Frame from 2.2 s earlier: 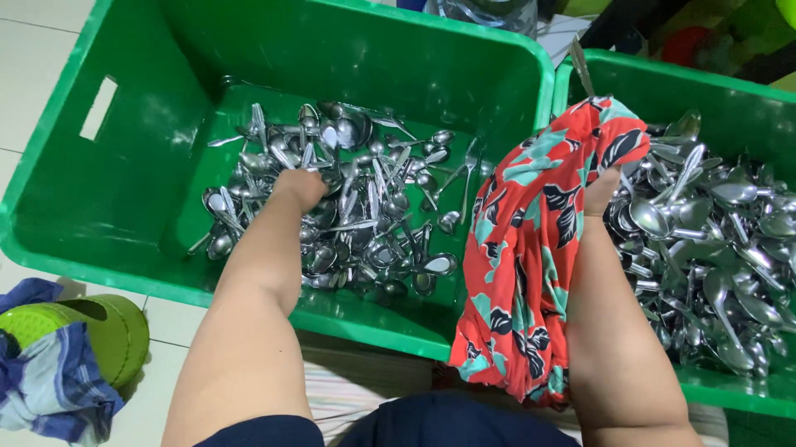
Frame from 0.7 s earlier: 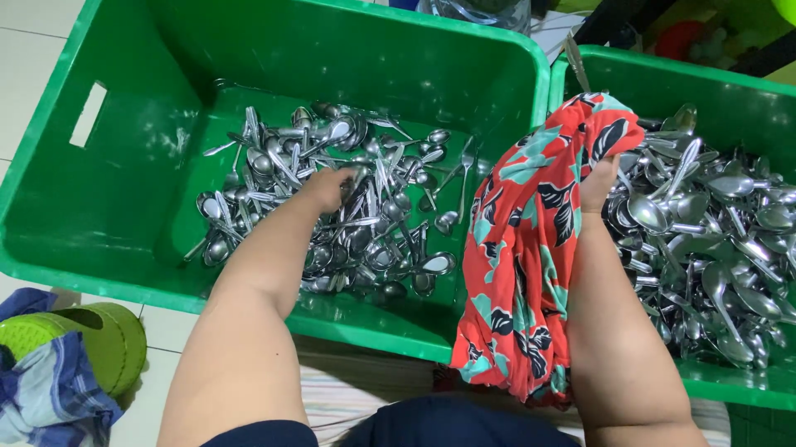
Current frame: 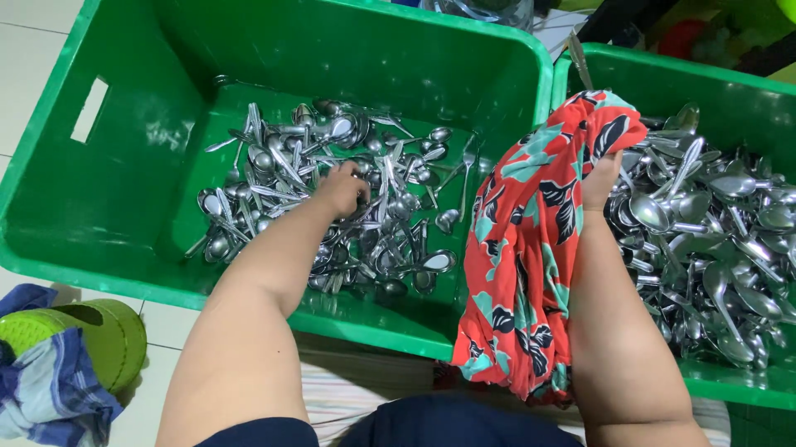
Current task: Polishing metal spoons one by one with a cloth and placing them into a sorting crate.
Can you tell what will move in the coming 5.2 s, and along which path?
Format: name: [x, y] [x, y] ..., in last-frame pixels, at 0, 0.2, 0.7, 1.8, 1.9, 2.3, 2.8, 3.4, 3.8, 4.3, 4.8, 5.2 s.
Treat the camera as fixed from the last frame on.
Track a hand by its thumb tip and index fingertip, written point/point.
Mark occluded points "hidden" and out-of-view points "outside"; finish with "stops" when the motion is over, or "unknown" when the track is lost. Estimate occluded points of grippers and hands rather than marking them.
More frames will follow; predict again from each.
bunch of metal spoons: hidden hidden hidden hidden hidden [358, 193] [369, 204] [361, 156] [347, 133] [355, 156] hidden hidden
left hand: [353, 200]/[370, 198] [355, 203]/[366, 181] [366, 177]/[366, 168] [332, 207]/[352, 196] [341, 204]/[353, 204] [353, 202]/[357, 193] [370, 219]/[363, 208] [378, 180]/[368, 169] [364, 146]/[354, 130] [354, 168]/[360, 164] [358, 235]/[324, 247] [381, 209]/[353, 202]
right hand: [588, 146]/[587, 132] [589, 147]/[588, 132] [594, 144]/[593, 129] [600, 141]/[600, 123] [600, 141]/[601, 124] [605, 140]/[605, 121] [609, 140]/[610, 120] [614, 138]/[615, 116] [614, 137]/[614, 116] [621, 137]/[616, 118] [623, 134]/[610, 120] [611, 142]/[602, 127]

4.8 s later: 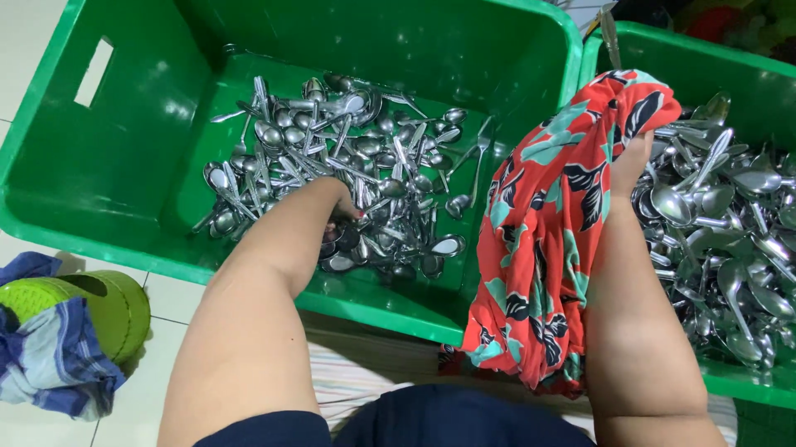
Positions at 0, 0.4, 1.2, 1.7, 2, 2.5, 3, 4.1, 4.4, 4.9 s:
red floral cloth: [553, 225] [550, 220] [529, 223] [500, 225] [515, 210] [502, 210] [508, 201] [528, 205] [529, 205] [539, 210]
bunch of metal spoons: hidden hidden hidden hidden hidden [423, 61] [458, 72] [484, 49] [482, 51] [479, 62]
left hand: [362, 219]/[328, 229] [387, 193]/[358, 185] [377, 168]/[390, 165] [392, 183]/[394, 182] [389, 187]/[398, 176] [429, 28]/[415, 16] [457, 23]/[449, 15] [451, 4]/[494, 40] [449, 7]/[492, 21] [465, 24]/[469, 4]
right hand: [641, 123]/[628, 107] [627, 131]/[618, 115] [584, 135]/[580, 118] [561, 117]/[562, 91] [565, 105]/[568, 74] [565, 97]/[565, 75] [568, 94]/[570, 68] [587, 84]/[585, 60] [586, 77]/[587, 61] [596, 71]/[600, 61]

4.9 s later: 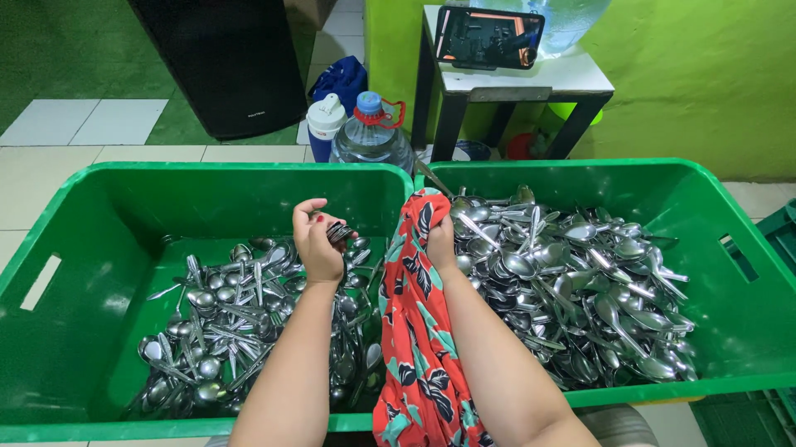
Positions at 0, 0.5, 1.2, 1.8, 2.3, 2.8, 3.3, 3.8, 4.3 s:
red floral cloth: [418, 320] [420, 321] [411, 331] [421, 324] [426, 321] [427, 321] [427, 322] [427, 322] [433, 311]
bunch of metal spoons: [338, 233] [341, 235] [377, 233] [404, 231] [403, 237] [402, 240] [402, 246] [407, 234] [385, 196]
left hand: [319, 216]/[321, 203] [327, 222]/[332, 206] [357, 221]/[328, 188] [393, 237]/[403, 251] [395, 241]/[408, 247] [398, 240]/[417, 252] [404, 247]/[425, 247] [401, 237]/[415, 253] [397, 227]/[395, 232]
right hand: [419, 219]/[416, 214] [410, 214]/[414, 217] [364, 245]/[363, 240] [437, 217]/[432, 210] [447, 217]/[440, 210] [439, 217]/[437, 210] [433, 216]/[429, 215] [446, 213]/[439, 220] [462, 209]/[455, 203]

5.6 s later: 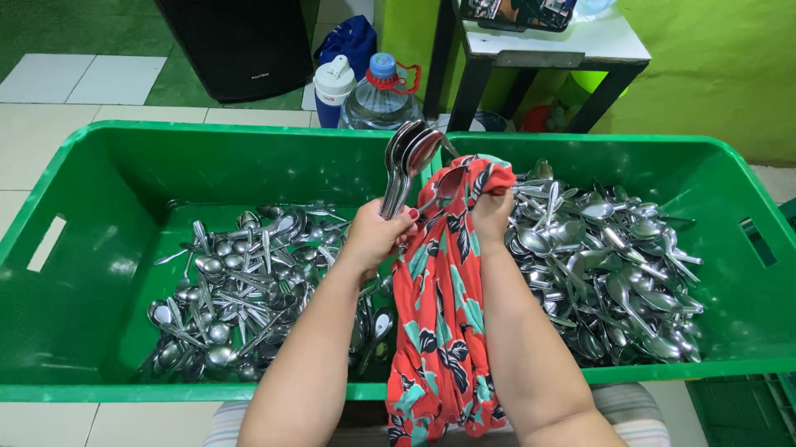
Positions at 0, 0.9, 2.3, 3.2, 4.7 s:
bunch of metal spoons: [402, 171] [400, 163] [385, 161] [402, 159] [394, 160]
metal spoon: [437, 195] [446, 170] [478, 161] hidden hidden
metal spoon: hidden hidden hidden [443, 164] [441, 192]
left hand: [417, 214]/[414, 216] [416, 201]/[413, 214] [421, 193]/[403, 206] [418, 199]/[419, 204] [413, 209]/[411, 208]
right hand: [480, 191]/[494, 182] [426, 195]/[425, 192] [457, 204]/[448, 189] [470, 188]/[473, 176] [484, 201]/[478, 191]

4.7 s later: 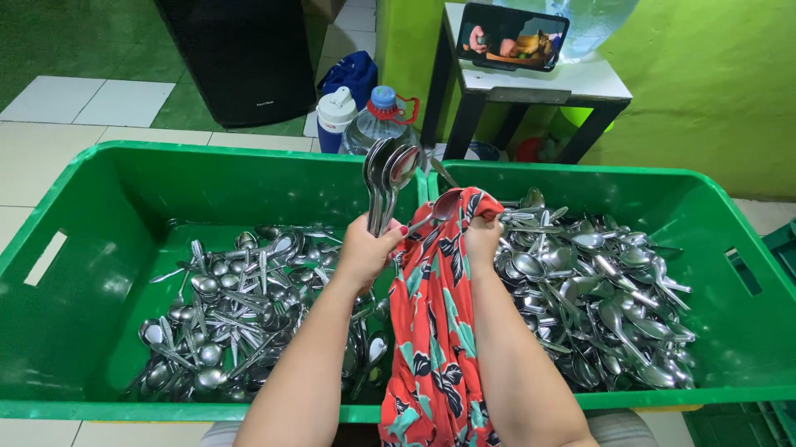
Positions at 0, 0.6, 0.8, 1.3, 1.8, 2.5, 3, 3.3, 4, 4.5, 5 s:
bunch of metal spoons: [386, 184] [383, 186] [375, 183] [375, 180] [370, 181] [369, 176] [367, 179] [364, 187] [388, 206] [379, 199] [384, 195]
metal spoon: [432, 215] [443, 197] [434, 198] [461, 200] [469, 196] [485, 175] [508, 181] hidden hidden hidden hidden
metal spoon: hidden hidden hidden hidden hidden hidden [402, 180] [416, 189] [422, 229] [424, 222] [430, 220]
left hand: [404, 232]/[401, 230] [413, 221]/[407, 225] [404, 225]/[400, 228] [407, 221]/[398, 226] [404, 215]/[392, 225] [381, 208]/[394, 212] [389, 207]/[392, 214] [398, 212]/[398, 223] [403, 240]/[402, 240] [395, 237]/[395, 239] [406, 234]/[408, 235]
right hand: [473, 224]/[468, 214] [439, 217]/[433, 212] [404, 216]/[406, 216] [473, 218]/[462, 212] [435, 223]/[428, 212] [441, 216]/[438, 208] [447, 216]/[447, 206] [453, 222]/[455, 207] [448, 210]/[448, 205] [458, 208]/[457, 215] [475, 227]/[467, 218]

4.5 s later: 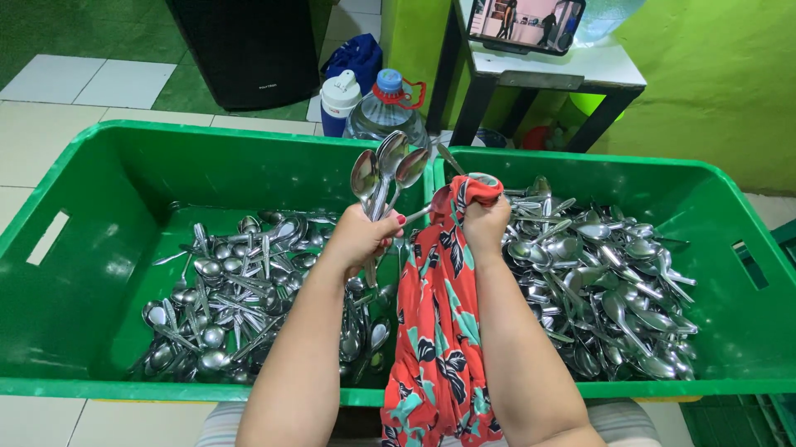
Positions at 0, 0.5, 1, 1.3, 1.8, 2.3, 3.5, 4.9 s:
bunch of metal spoons: [384, 184] [390, 180] [389, 177] [387, 179] [389, 177] [386, 178] [372, 171] [406, 187]
metal spoon: [429, 209] [435, 206] [447, 182] [441, 184] [471, 187] [468, 188] [481, 143] hidden
left hand: [400, 223]/[399, 224] [411, 221]/[413, 221] [416, 216]/[416, 221] [412, 217]/[413, 222] [415, 216]/[410, 218] [418, 209]/[407, 217] [386, 204]/[399, 194] [417, 225]/[419, 223]
right hand: [465, 195]/[463, 202] [480, 216]/[472, 206] [449, 204]/[442, 197] [424, 206]/[422, 203] [493, 198]/[481, 192] [488, 202]/[480, 194] [446, 205]/[444, 192] [460, 197]/[464, 186]

